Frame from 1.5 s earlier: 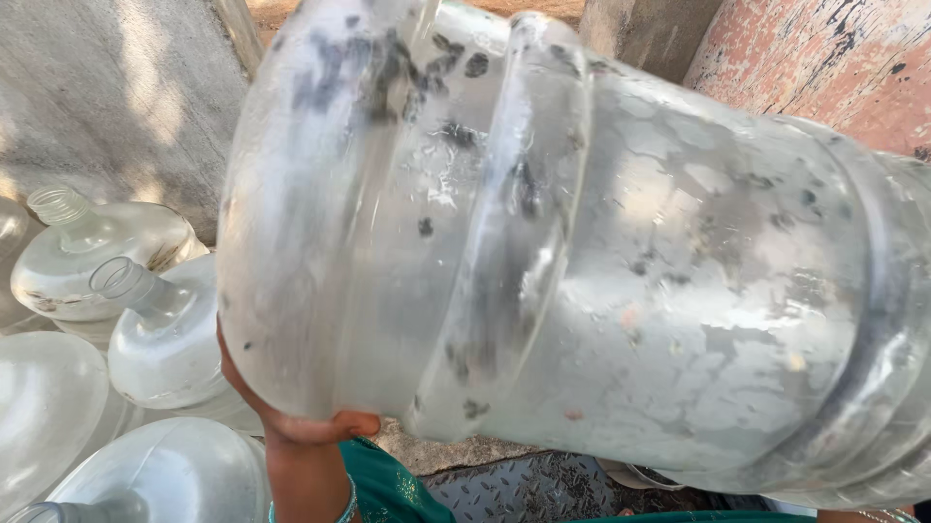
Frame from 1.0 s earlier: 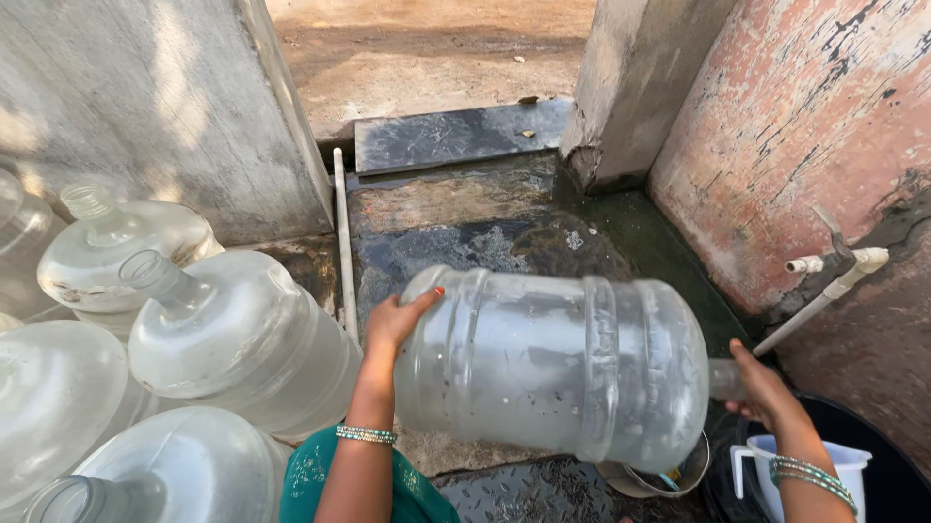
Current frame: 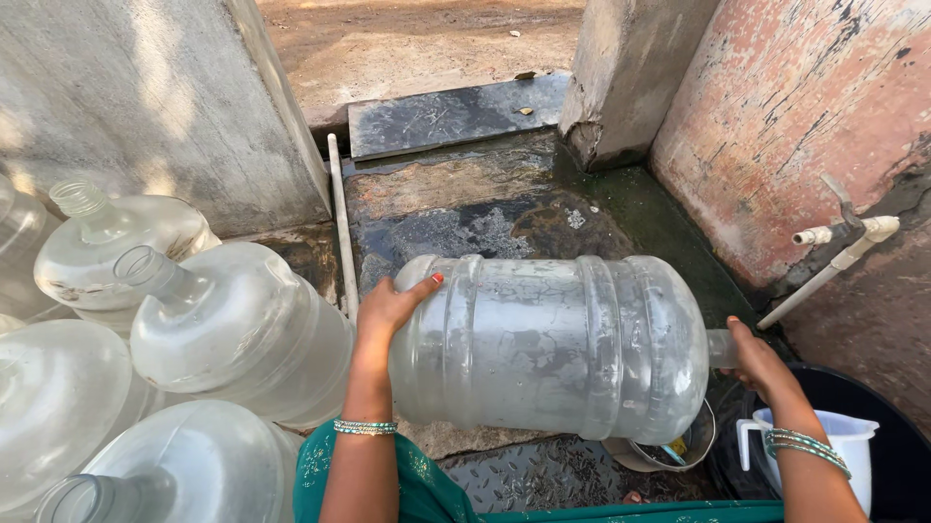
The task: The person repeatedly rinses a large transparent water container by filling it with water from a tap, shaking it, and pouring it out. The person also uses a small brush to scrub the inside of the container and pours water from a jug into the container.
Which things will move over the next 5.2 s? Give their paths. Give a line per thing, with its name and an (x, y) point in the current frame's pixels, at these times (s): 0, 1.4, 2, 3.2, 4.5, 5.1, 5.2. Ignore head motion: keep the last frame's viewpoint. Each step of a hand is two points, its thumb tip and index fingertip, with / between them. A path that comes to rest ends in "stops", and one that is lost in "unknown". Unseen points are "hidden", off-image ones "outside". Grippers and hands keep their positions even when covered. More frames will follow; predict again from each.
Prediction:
large transparent water container: (553, 346) (608, 212) (556, 337) (549, 340) (626, 221) (563, 325) (559, 356)
left hand: (437, 282)/(392, 286) (384, 265)/(358, 192) (449, 270)/(408, 270) (445, 268)/(418, 274) (379, 268)/(371, 211) (439, 265)/(403, 269) (447, 281)/(407, 294)
right hand: (735, 313)/(723, 357) (896, 293)/(851, 287) (745, 311)/(726, 333) (726, 310)/(711, 345) (922, 280)/(866, 271) (768, 298)/(743, 327) (746, 313)/(734, 351)

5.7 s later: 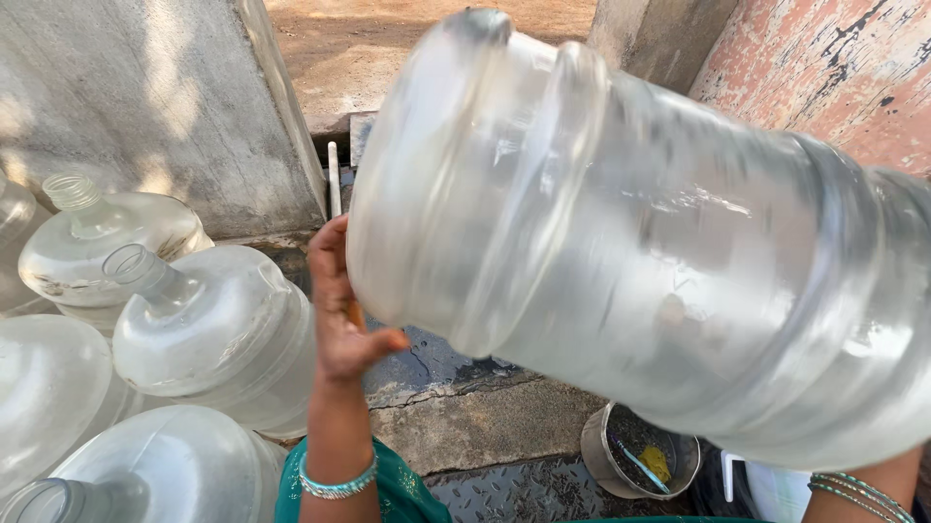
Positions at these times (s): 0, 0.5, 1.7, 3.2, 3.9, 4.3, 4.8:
large transparent water container: (655, 247) (564, 325) (532, 339) (692, 250) (555, 365) (662, 280) (548, 377)
left hand: (403, 330)/(357, 222) (443, 274)/(406, 264) (420, 277)/(383, 278) (411, 359)/(363, 244) (451, 296)/(405, 293) (441, 378)/(359, 254) (446, 297)/(399, 297)
right hand: outside/(915, 316) (777, 324)/(738, 354) (734, 332)/(716, 356) outside (749, 348)/(730, 386) outside (746, 345)/(726, 378)

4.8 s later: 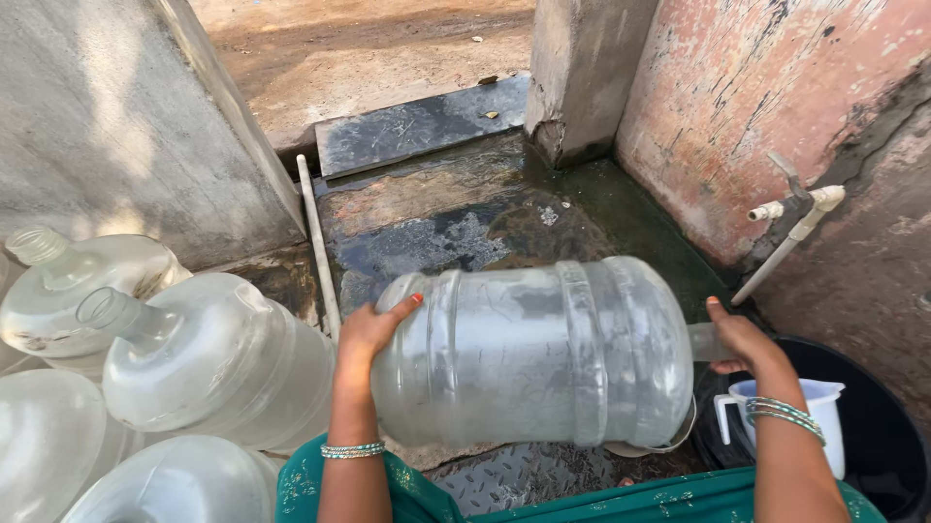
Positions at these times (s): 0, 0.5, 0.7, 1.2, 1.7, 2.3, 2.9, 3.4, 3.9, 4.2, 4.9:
large transparent water container: (532, 356) (592, 230) (582, 241) (534, 330) (565, 250) (540, 305) (544, 262) (543, 281) (585, 265) (537, 362) (587, 244)
left hand: (417, 296)/(375, 304) (378, 367)/(283, 274) (392, 355)/(298, 267) (407, 294)/(372, 296) (369, 338)/(297, 256) (392, 301)/(352, 274) (382, 286)/(344, 256) (321, 291)/(343, 268) (383, 327)/(321, 261) (419, 304)/(371, 311) (384, 369)/(297, 275)
right hand: (719, 292)/(708, 328) (912, 266)/(856, 258) (861, 256)/(815, 254) (725, 278)/(707, 306) (870, 248)/(823, 240) (767, 265)/(742, 278) (786, 266)/(759, 274) (778, 277)/(760, 278) (875, 267)/(821, 267) (726, 293)/(706, 336) (888, 272)/(834, 261)

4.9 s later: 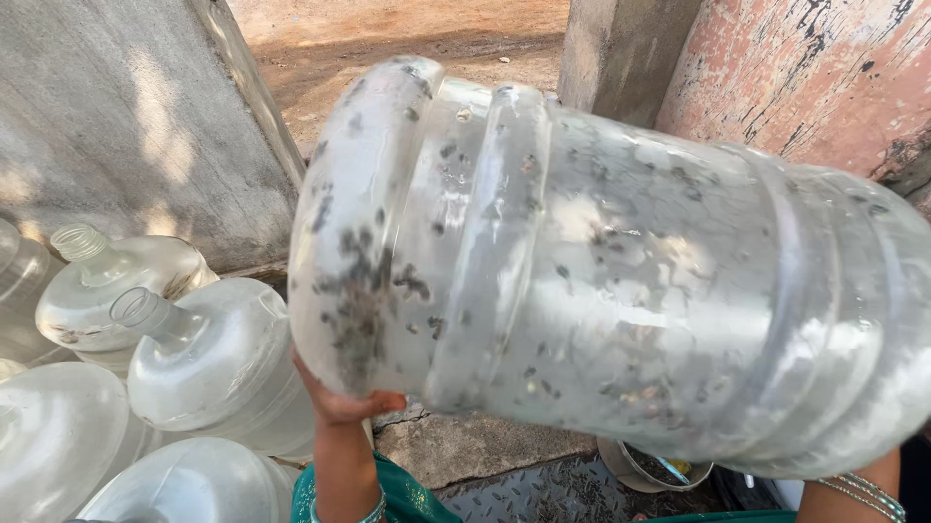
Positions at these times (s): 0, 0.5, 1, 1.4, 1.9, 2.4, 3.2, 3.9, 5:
large transparent water container: (611, 276) (547, 371) (606, 295) (559, 362) (626, 267) (546, 371) (586, 292) (610, 255) (581, 224)
left hand: (404, 385)/(327, 286) (425, 312)/(386, 313) (365, 415)/(307, 301) (436, 303)/(392, 300) (369, 358)/(337, 270) (435, 318)/(393, 326) (405, 341)/(361, 278) (371, 375)/(332, 278) (514, 262)/(431, 155)
right hand: (918, 328)/(862, 311) (731, 332)/(717, 367) outside/(883, 310) (771, 312)/(744, 352) outside/(890, 318) (736, 330)/(722, 371) (888, 324)/(829, 314) (907, 328)/(863, 317) (702, 323)/(672, 305)

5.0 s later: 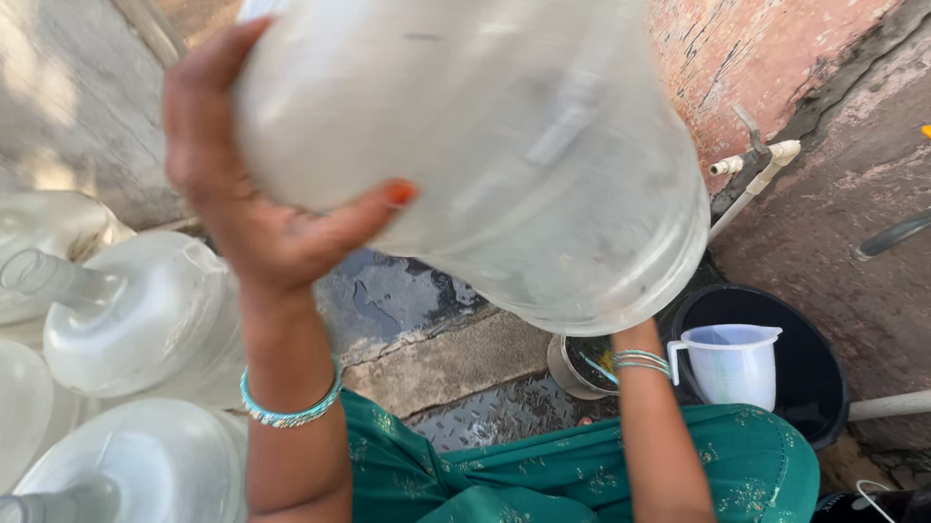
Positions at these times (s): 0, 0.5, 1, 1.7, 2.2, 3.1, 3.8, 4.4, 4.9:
large transparent water container: (502, 145) (591, 161) (683, 159) (756, 162) (703, 193) (650, 67) (718, 140) (724, 238) (791, 119)
left hand: (409, 190)/(284, 68) (575, 164)/(523, 3) unknown
right hand: (636, 236)/(608, 222) (593, 237)/(577, 237) (588, 209)/(567, 199) (664, 265)/(646, 249) unknown

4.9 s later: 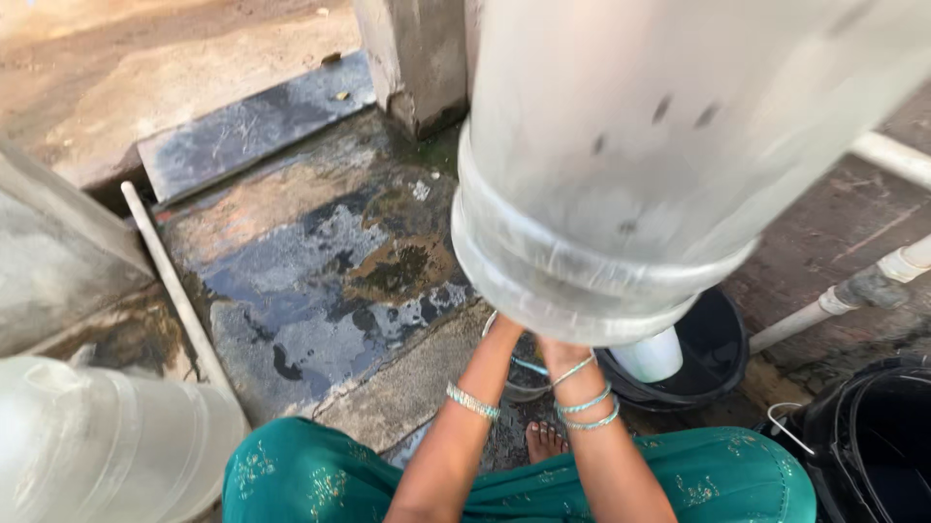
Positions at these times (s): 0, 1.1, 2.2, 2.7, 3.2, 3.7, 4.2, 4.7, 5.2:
large transparent water container: (655, 123) (573, 190) (624, 177) (565, 187) (516, 205) (328, 242) (376, 283) stops
left hand: (571, 264)/(537, 258) (546, 280)/(520, 275) (557, 290)/(536, 289) (557, 279)/(537, 278) (548, 257)/(535, 258) (337, 209)/(373, 194) (333, 254)/(388, 228) (332, 256)/(397, 227) (332, 255)/(400, 229)

